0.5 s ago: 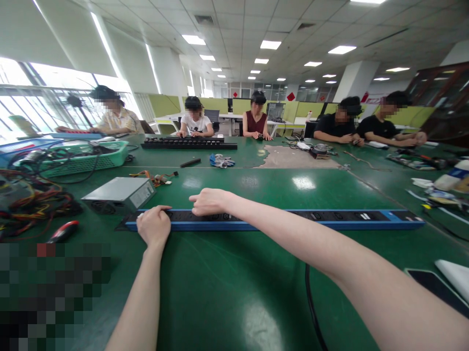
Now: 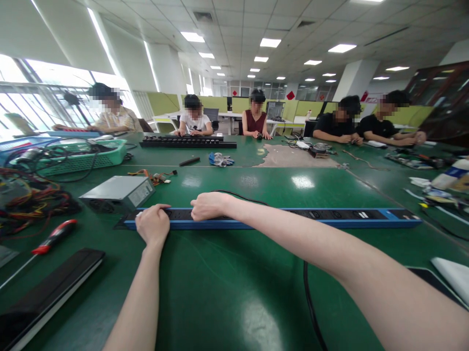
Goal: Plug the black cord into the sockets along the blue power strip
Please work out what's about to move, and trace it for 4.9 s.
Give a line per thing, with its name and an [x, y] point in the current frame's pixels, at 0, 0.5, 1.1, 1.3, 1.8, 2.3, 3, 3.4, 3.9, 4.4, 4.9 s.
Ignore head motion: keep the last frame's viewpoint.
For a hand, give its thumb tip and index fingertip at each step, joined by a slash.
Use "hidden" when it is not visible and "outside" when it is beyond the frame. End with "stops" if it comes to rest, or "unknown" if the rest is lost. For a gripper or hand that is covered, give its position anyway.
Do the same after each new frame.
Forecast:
black power cord with plug: [306, 275] [305, 279] [306, 279] [313, 261] [272, 261] [260, 256] [257, 263] [249, 268] [251, 268] [252, 269] [303, 265]
left hand: [161, 211]/[170, 208] [161, 211]/[170, 208] [162, 211]/[170, 208] [161, 211]/[170, 208] [165, 209]/[170, 206] [225, 209]/[230, 209] [224, 210]/[229, 210] [225, 210]/[229, 211] [225, 210]/[230, 211] [226, 211]/[231, 210] [228, 211]/[233, 208]
right hand: [199, 215]/[202, 216] [200, 212]/[203, 214] [200, 203]/[202, 205] [212, 186]/[211, 188] [240, 204]/[242, 201] [238, 208]/[240, 207] [240, 206]/[242, 207] [238, 210]/[240, 209] [238, 210]/[239, 209] [239, 212]/[241, 208] [287, 205]/[288, 205]

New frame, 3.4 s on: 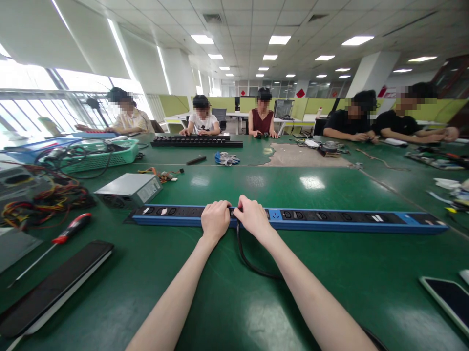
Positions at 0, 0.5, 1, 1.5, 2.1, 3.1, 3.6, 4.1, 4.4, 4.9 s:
black power cord with plug: [249, 267] [251, 267] [252, 268] [306, 267] [298, 272] [302, 275] [368, 287] [350, 287] [345, 285] [351, 292]
left hand: [227, 208]/[231, 208] [227, 208]/[232, 208] [228, 208]/[233, 208] [230, 208]/[235, 206] [271, 225]/[277, 212] [272, 225]/[279, 213] stops
right hand: [239, 208]/[241, 207] [239, 208]/[241, 207] [240, 209]/[242, 205] [291, 204]/[291, 204] [281, 211]/[282, 209] [284, 211]/[284, 207] [344, 204]/[348, 205] [323, 213]/[324, 212] [318, 212]/[319, 211] [321, 212]/[323, 212]

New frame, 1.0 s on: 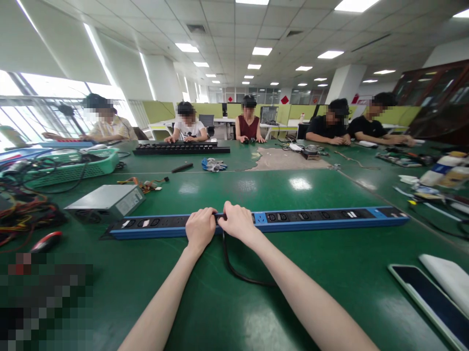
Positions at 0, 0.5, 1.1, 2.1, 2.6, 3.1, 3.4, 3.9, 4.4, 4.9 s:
black power cord with plug: [236, 274] [287, 267] [280, 273] [284, 275] [341, 280] [327, 282] [324, 280] [329, 286] stops
left hand: [212, 215]/[217, 215] [214, 215]/[220, 213] [254, 228]/[260, 215] stops
right hand: [224, 216]/[226, 212] [271, 207]/[272, 207] [263, 214]/[265, 212] [266, 215]/[266, 211] [318, 204]/[322, 204] [302, 213]/[303, 213] stops

